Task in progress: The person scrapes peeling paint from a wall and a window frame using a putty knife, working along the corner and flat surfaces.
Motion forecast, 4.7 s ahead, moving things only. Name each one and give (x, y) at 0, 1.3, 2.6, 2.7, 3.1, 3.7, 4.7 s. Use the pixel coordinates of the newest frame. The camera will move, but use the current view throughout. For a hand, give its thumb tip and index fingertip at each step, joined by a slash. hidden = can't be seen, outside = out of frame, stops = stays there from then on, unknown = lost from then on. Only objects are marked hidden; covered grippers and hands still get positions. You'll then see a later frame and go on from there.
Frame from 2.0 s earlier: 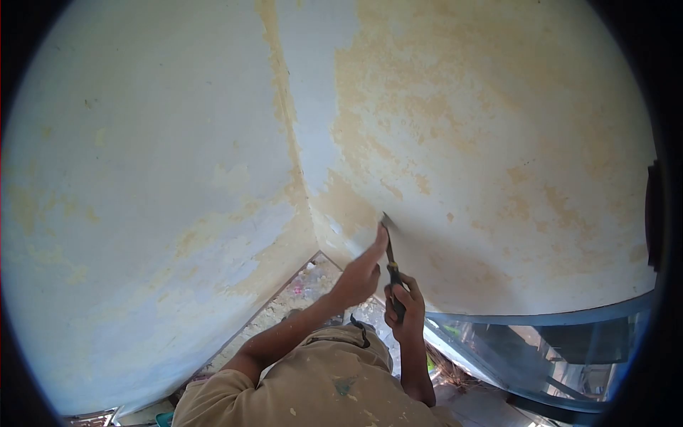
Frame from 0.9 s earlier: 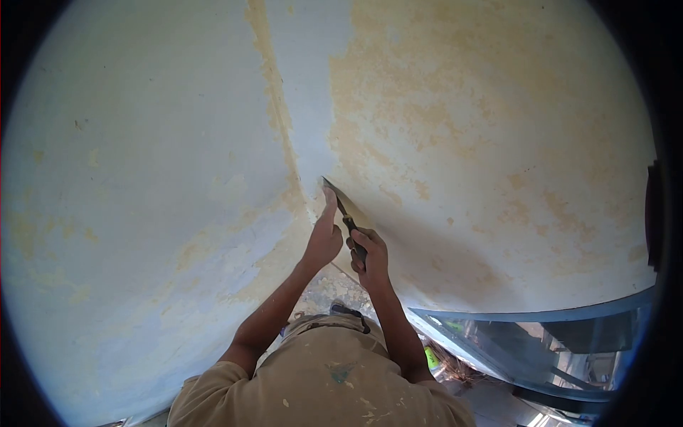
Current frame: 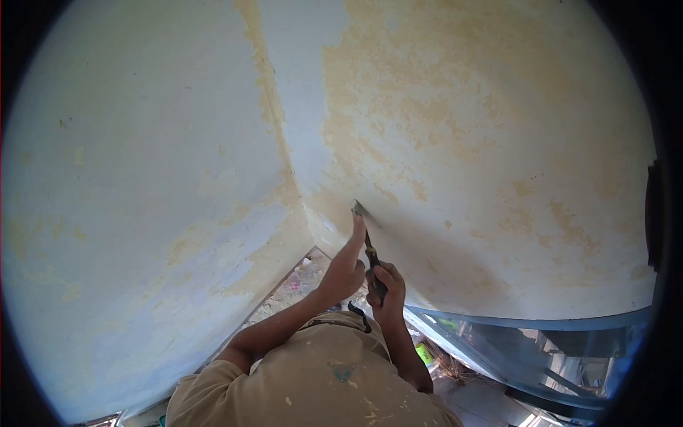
putty knife with dark handle: (369, 248) (327, 212) (330, 216) (324, 216) (392, 283) (352, 248) (381, 273)
left hand: (354, 262)/(358, 218) (318, 227)/(314, 185) (321, 229)/(318, 190) (316, 229)/(312, 189) (374, 295)/(381, 254) (342, 262)/(342, 223) (382, 278)/(372, 248)
right hand: (380, 267)/(376, 267) (336, 227)/(334, 230) (339, 228)/(338, 232) (333, 229)/(331, 232) (399, 297)/(396, 298) (359, 263)/(357, 264) (388, 290)/(387, 290)

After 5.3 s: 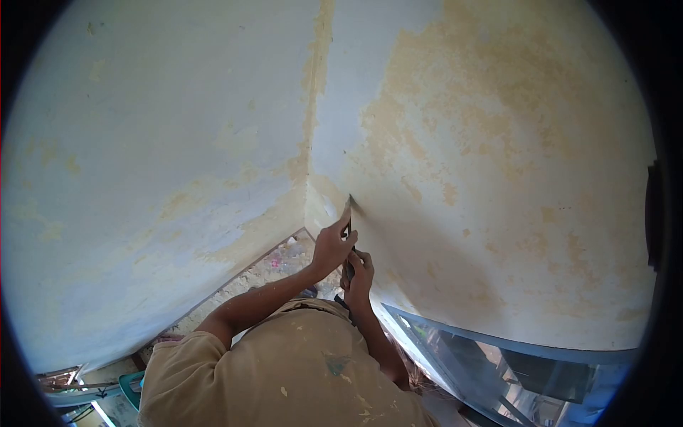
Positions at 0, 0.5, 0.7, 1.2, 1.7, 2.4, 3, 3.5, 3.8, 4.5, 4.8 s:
putty knife with dark handle: (349, 232) (330, 209) (349, 236) (330, 219) (324, 213) (316, 193) (321, 197) (363, 269) (331, 222) (338, 225) (326, 210)
left hand: (356, 233)/(347, 207) (336, 211)/(329, 189) (353, 239)/(348, 212) (334, 212)/(320, 187) (335, 420)/(348, 407) (342, 413)/(351, 407) (294, 319)/(295, 309) (372, 260)/(358, 232) (336, 224)/(326, 195) (342, 229)/(332, 200) (333, 211)/(319, 184)
right hand: (353, 253)/(352, 255) (337, 228)/(336, 228) (353, 257)/(350, 257) (332, 227)/(332, 230) (325, 221)/(325, 227) (322, 202)/(316, 201) (327, 208)/(326, 214) (366, 278)/(362, 279) (338, 236)/(334, 237) (342, 241)/(338, 243) (332, 222)/(329, 228)

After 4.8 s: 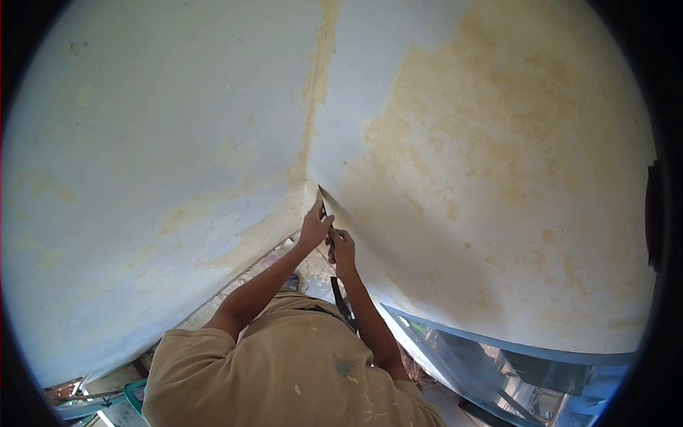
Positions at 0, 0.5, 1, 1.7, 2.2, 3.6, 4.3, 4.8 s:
putty knife with dark handle: (326, 217) (334, 224) (355, 257) (332, 233) (336, 236) (326, 232) (315, 207) (350, 263)
left hand: (332, 218)/(317, 191) (344, 229)/(325, 200) (360, 265)/(351, 232) (337, 240)/(327, 210) (339, 240)/(336, 217) (329, 239)/(325, 213) (314, 209)/(312, 184) (348, 276)/(349, 247)
right hand: (331, 230)/(329, 235) (339, 237)/(337, 240) (358, 272)/(356, 273) (336, 246)/(333, 250) (340, 248)/(337, 250) (329, 242)/(327, 246) (318, 218)/(317, 222) (350, 275)/(348, 278)

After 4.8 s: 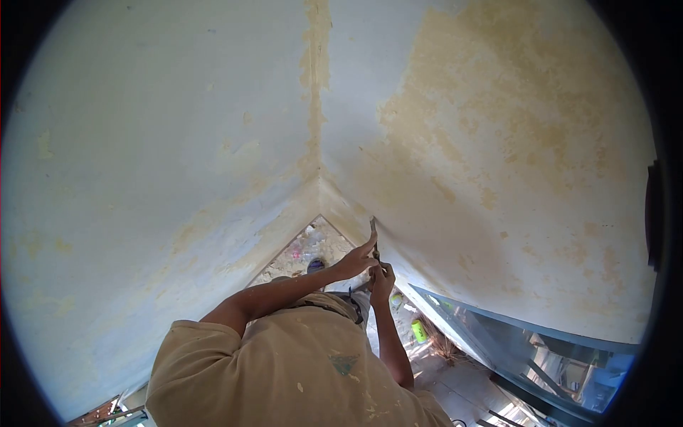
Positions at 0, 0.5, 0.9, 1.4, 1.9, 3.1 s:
putty knife with dark handle: (376, 251) (339, 215) (343, 218) (336, 209) (326, 199) (291, 211)
left hand: (374, 265)/(373, 234) (338, 223)/(333, 195) (345, 226)/(341, 198) (337, 215)/(330, 186) (318, 207)/(309, 183) (84, 302)/(63, 306)
right hand: (377, 263)/(375, 266) (339, 224)/(339, 229) (345, 229)/(344, 232) (339, 219)/(337, 224) (328, 209)/(328, 215) (290, 219)/(287, 228)

